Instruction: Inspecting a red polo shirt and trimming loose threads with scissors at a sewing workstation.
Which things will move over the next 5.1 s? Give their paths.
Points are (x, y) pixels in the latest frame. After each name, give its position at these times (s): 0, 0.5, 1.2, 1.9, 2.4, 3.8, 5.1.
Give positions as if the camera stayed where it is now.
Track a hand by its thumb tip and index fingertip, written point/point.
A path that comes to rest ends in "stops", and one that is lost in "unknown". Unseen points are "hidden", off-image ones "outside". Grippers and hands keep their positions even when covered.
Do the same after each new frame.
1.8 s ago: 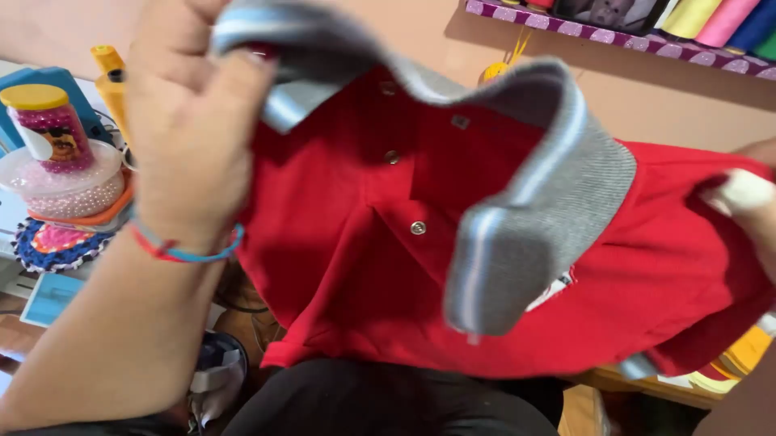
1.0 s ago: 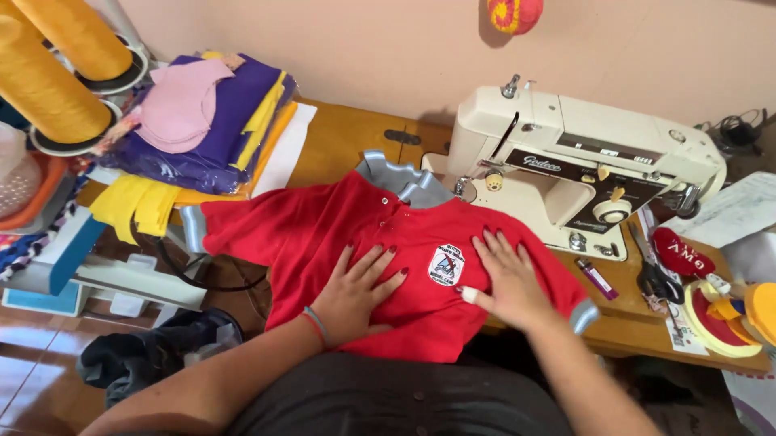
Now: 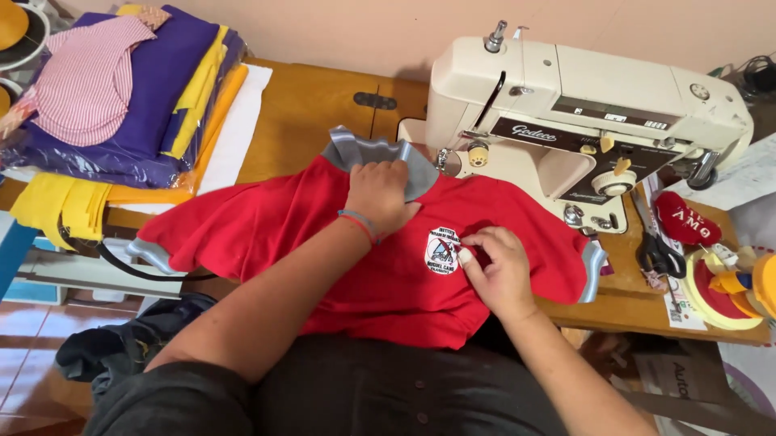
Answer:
red polo shirt with gray collar: (382, 254) (382, 253) (387, 262) (389, 267) (390, 259) (381, 263) (377, 270)
left hand: (416, 208)/(401, 178) (404, 197)/(397, 186) (454, 245)/(435, 224) (447, 241)/(431, 236) (438, 237)/(429, 233) (442, 236)/(444, 209) (441, 249)/(439, 230)
right hand: (462, 254)/(463, 241) (454, 262)/(460, 249) (451, 265)/(460, 254) (471, 247)/(472, 240) (697, 215)/(699, 219) (457, 260)/(459, 243) (454, 267)/(455, 255)

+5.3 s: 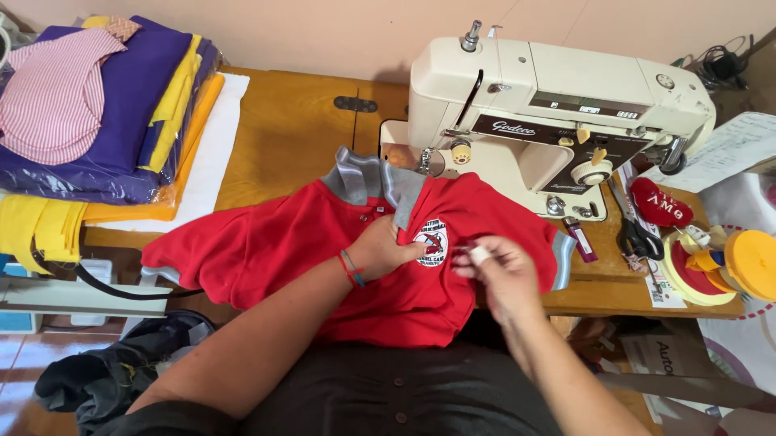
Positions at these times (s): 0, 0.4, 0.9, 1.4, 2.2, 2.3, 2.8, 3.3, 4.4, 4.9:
left hand: (433, 245)/(429, 229) (420, 244)/(425, 225) (425, 244)/(420, 230) (422, 243)/(419, 227) (414, 234)/(423, 210) (412, 234)/(419, 211) (403, 226)/(410, 209) (407, 225)/(414, 209) (408, 225)/(409, 212) (413, 233)/(426, 219)
right hand: (474, 252)/(475, 245) (697, 199)/(700, 212) (670, 181)/(675, 180) (657, 183)/(662, 182) (517, 267)/(510, 242) (474, 289)/(467, 249) (457, 279)/(457, 231) (461, 284)/(461, 240) (466, 277)/(466, 240) (470, 264)/(461, 240)

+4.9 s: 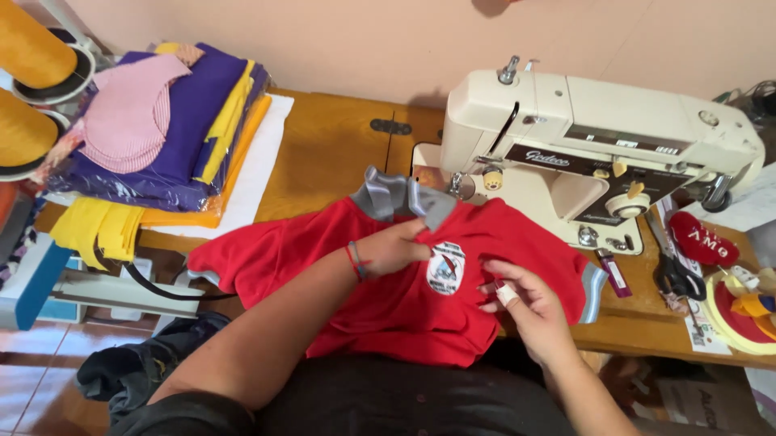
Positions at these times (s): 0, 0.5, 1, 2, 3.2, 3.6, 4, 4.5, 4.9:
red polo shirt with gray collar: (394, 281) (389, 264) (471, 300) (459, 285) (422, 328) stops
left hand: (443, 255)/(456, 242) (559, 303)/(524, 288) (448, 300)/(465, 295) (471, 343)/(463, 331) (450, 297)/(456, 295) (442, 308)/(447, 301) (446, 311)/(452, 299) (444, 309)/(452, 301) (442, 294)/(440, 303)
right hand: (499, 290)/(491, 265) (470, 269)/(464, 267) (517, 280)/(509, 273) (517, 268)/(500, 254) (468, 296)/(474, 263) (499, 270)/(498, 266) (471, 294)/(473, 269) (463, 292)/(457, 285) (509, 283)/(504, 283)

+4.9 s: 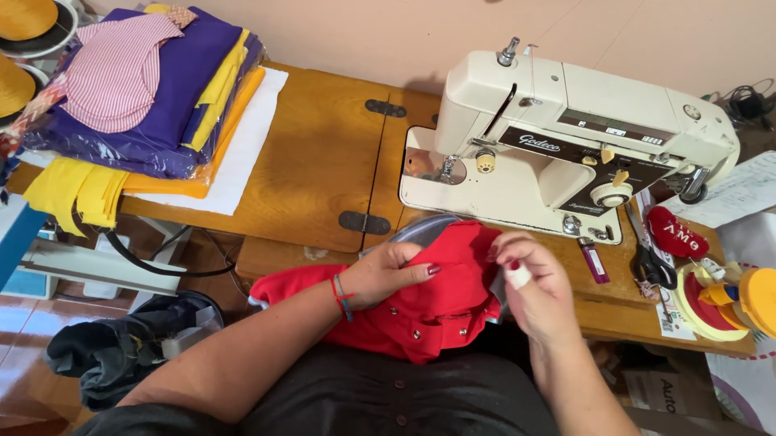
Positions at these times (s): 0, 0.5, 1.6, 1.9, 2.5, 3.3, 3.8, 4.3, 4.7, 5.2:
red polo shirt with gray collar: (410, 303) (416, 301) (419, 300) (422, 301) (429, 297) (429, 293) (423, 297) stops
black-handled scissors: (645, 254) (645, 254) (645, 254) (645, 254) (645, 254) (644, 256) (660, 254) (586, 309) (511, 292) (506, 292)
left hand: (433, 270)/(432, 279) (454, 247)/(450, 251) (445, 239)/(446, 255) (454, 268)/(465, 241) (454, 254)/(448, 257) (448, 246)/(441, 253) (438, 248)/(416, 258) (444, 244)/(453, 250) (455, 242)/(460, 248) (457, 245)/(464, 252)
right hand: (500, 259)/(495, 260) (468, 273)/(467, 242) (477, 269)/(474, 254) (483, 264)/(481, 257) (591, 276)/(594, 266) (656, 278)/(661, 271) (659, 281)/(684, 260) (591, 349)/(595, 302) (528, 331)/(531, 288) (521, 325)/(523, 286)

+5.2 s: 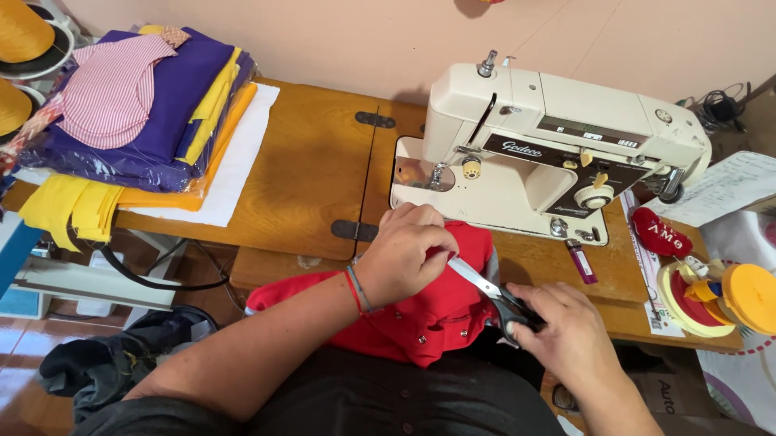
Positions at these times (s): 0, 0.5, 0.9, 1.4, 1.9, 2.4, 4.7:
red polo shirt with gray collar: (412, 305) (411, 306) (412, 305) (414, 306) (413, 307) (414, 309) (400, 285)
black-handled scissors: (497, 296) (493, 297) (509, 311) (511, 311) (500, 302) (488, 295) (544, 284)
left hand: (446, 250)/(452, 257) (444, 249)/(450, 256) (431, 253)/(434, 256) (433, 247)/(429, 263) (432, 240)/(433, 258) (442, 240)/(436, 259) unknown
right hand: (512, 328)/(512, 289) (507, 329)/(507, 292) (528, 350)/(529, 309) (530, 353)/(529, 311) (517, 339)/(518, 299) (506, 330)/(504, 291) (544, 322)/(560, 289)

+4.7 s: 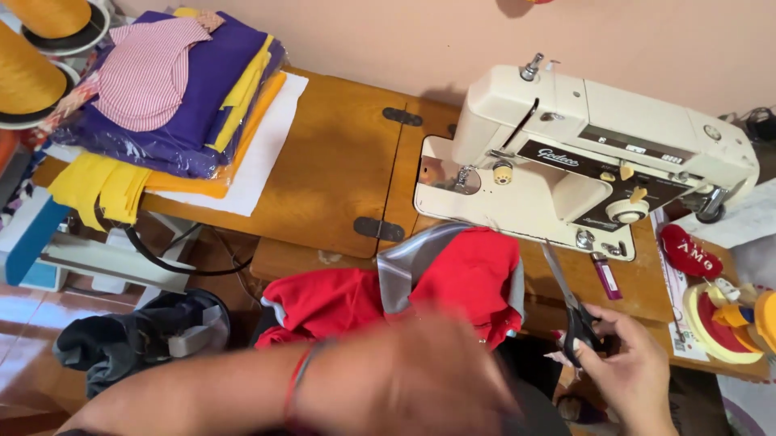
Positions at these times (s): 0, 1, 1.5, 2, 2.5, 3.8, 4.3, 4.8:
red polo shirt with gray collar: (418, 291) (432, 306) stops
black-handled scissors: (571, 303) (564, 310) (552, 320) (536, 325) (530, 317) (555, 318) (570, 316) (560, 314)
right hand: (567, 341)/(585, 308) (564, 348)/(577, 311) (556, 360)/(567, 321) (551, 367)/(551, 325) (548, 359)/(544, 318) (562, 358)/(568, 320) (575, 357)/(584, 316) (566, 356)/(576, 316)

